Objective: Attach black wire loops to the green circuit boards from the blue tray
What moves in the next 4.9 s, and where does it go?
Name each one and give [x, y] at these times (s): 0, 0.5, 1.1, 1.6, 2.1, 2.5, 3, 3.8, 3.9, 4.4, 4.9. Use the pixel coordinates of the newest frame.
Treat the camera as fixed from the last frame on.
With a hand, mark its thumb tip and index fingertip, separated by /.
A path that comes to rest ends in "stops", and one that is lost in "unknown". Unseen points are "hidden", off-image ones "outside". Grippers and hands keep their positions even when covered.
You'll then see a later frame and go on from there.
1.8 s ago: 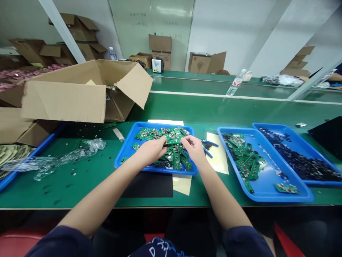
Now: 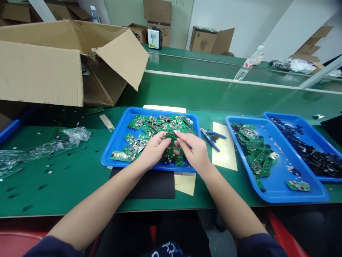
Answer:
small green circuit board: [170, 143] [170, 147] [172, 149] [172, 149] [171, 149] [170, 149] [170, 148] [150, 131] [158, 135] [177, 141] [177, 141]
thin black wire loop: [188, 143] [186, 143] [185, 145] [185, 145] [184, 146] [184, 146] [187, 144] [215, 138] [195, 141] [190, 138] [191, 139]
left hand: [175, 139]/[175, 140] [174, 141]/[179, 142] [175, 142]/[179, 144] [173, 142]/[176, 147] [171, 141]/[171, 150] [171, 140]/[169, 148] [175, 138]/[173, 145] [148, 123]/[156, 130] [158, 131]/[166, 131] [173, 146]/[183, 134] [174, 146]/[183, 136]
right hand: [181, 140]/[171, 133] [177, 140]/[171, 140] [178, 141]/[171, 139] [177, 142]/[171, 141] [177, 141]/[172, 142] [175, 142]/[177, 132] [179, 140]/[176, 141] [208, 132]/[204, 127] [187, 139]/[182, 137] [184, 137]/[184, 140] [183, 139]/[184, 143]

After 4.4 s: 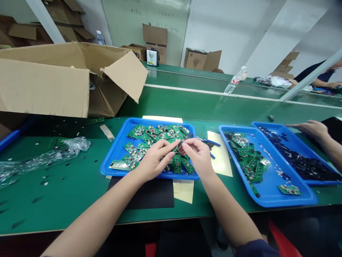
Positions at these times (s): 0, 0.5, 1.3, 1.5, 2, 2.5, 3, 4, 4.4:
small green circuit board: [176, 148] [176, 149] [175, 156] [174, 156] [175, 155] [173, 155] [172, 152] [168, 151] [166, 151]
thin black wire loop: [188, 146] [189, 146] [199, 139] [203, 171] [207, 164] [192, 154] [198, 158] [171, 144] [170, 145]
left hand: [173, 154]/[182, 142] [174, 153]/[181, 144] [169, 151]/[177, 145] [168, 149]/[175, 142] [172, 153]/[175, 143] [167, 149]/[172, 142] [167, 148]/[170, 138] [170, 145]/[168, 157] [169, 146]/[168, 157]
right hand: [183, 144]/[183, 147] [182, 146]/[183, 150] [182, 143]/[179, 154] [178, 151]/[178, 157] [177, 151]/[179, 159] [175, 151]/[175, 153] [175, 149]/[177, 153] [176, 151]/[172, 147] [176, 151]/[170, 149]

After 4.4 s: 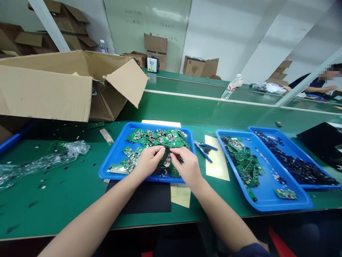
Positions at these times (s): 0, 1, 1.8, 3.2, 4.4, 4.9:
small green circuit board: [164, 155] [168, 148] [171, 154] [174, 156] [176, 157] [165, 154]
thin black wire loop: [167, 149] [173, 143] [187, 147] [190, 171] [180, 148] [203, 143]
left hand: [166, 149]/[166, 160] [168, 151]/[173, 144] [166, 152]/[171, 144] [171, 159]/[179, 154] [176, 161]/[176, 157] [174, 156]/[173, 150]
right hand: [173, 154]/[167, 152] [178, 151]/[175, 148] [178, 148]/[174, 151] [174, 158]/[177, 165] [181, 155]/[179, 140] [214, 143]/[215, 131]

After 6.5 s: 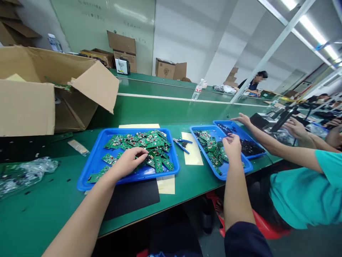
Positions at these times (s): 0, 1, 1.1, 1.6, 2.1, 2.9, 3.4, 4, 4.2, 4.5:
small green circuit board: [141, 155] [139, 151] [140, 152] [150, 159] [148, 155] [148, 154] [144, 151] [142, 151] [139, 151] [144, 154]
thin black wire loop: [230, 135] [208, 131] [196, 135] [162, 146] [170, 146] [172, 133] [226, 137] [172, 138] [160, 127] [153, 129]
left hand: [148, 155]/[148, 157] [145, 147]/[146, 139] [147, 149]/[151, 140] [160, 163]/[158, 152] [151, 158]/[156, 156] [147, 158]/[155, 157] [147, 151]/[149, 138] [149, 153]/[149, 142] [142, 152]/[146, 147] [142, 155]/[149, 151]
right hand: [223, 139]/[227, 135] [203, 145]/[212, 129] [195, 148]/[202, 130] [162, 167]/[163, 141] [174, 150]/[172, 144] [156, 165]/[177, 141] [213, 153]/[229, 140] [174, 141]/[174, 135] [154, 141]/[165, 125] [150, 150]/[160, 131]

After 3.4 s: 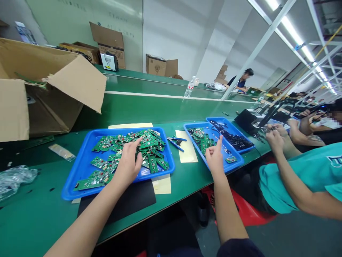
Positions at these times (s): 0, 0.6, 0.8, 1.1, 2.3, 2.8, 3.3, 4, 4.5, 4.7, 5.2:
small green circuit board: [137, 153] [135, 152] [132, 153] [137, 156] [130, 157] [141, 156] [143, 158] [141, 161] [142, 165] stops
thin black wire loop: [219, 134] [166, 138] [153, 126] [145, 129] [144, 150] [147, 149] [146, 149] [146, 152] [151, 156] [151, 156] [148, 152]
left hand: [141, 153]/[142, 138] [142, 154]/[142, 143] [135, 154]/[139, 149] [135, 157]/[142, 153] [134, 145]/[132, 144] [145, 155]/[145, 156] [146, 154]/[146, 154] [145, 157]/[148, 150] [144, 157]/[151, 152] [143, 158]/[151, 153] [142, 155]/[148, 152]
right hand: [207, 150]/[222, 137] [168, 140]/[169, 135] [148, 142]/[158, 124] [144, 152]/[154, 131] [150, 150]/[146, 150] [151, 150]/[143, 148] [148, 152]/[148, 152] [147, 156]/[148, 161] [148, 158]/[151, 162] [149, 159]/[151, 162] [148, 156]/[149, 158]

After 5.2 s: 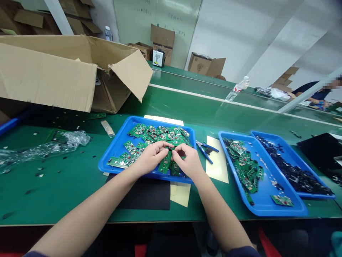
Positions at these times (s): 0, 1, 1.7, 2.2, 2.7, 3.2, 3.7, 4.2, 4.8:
small green circuit board: [166, 161] [167, 153] [174, 150] [170, 149] [170, 150] [170, 153] [171, 151] [169, 150] [173, 150]
thin black wire loop: [174, 149] [193, 140] [183, 139] [180, 136] [184, 168] [187, 160] [177, 157] [174, 156] [178, 145]
left hand: [169, 151]/[174, 149] [170, 149]/[173, 147] [174, 155]/[179, 145] [167, 148]/[171, 141] [165, 149]/[173, 146] [170, 156]/[173, 147] [172, 156]/[171, 147] [171, 153]/[168, 145] [174, 155]/[177, 150]
right hand: [174, 153]/[174, 156] [189, 144]/[202, 127] [179, 148]/[179, 151] [175, 152]/[172, 145] [174, 154]/[172, 162] [172, 155]/[174, 164] [173, 153]/[173, 154] [171, 153]/[171, 156] [180, 147]/[179, 143]

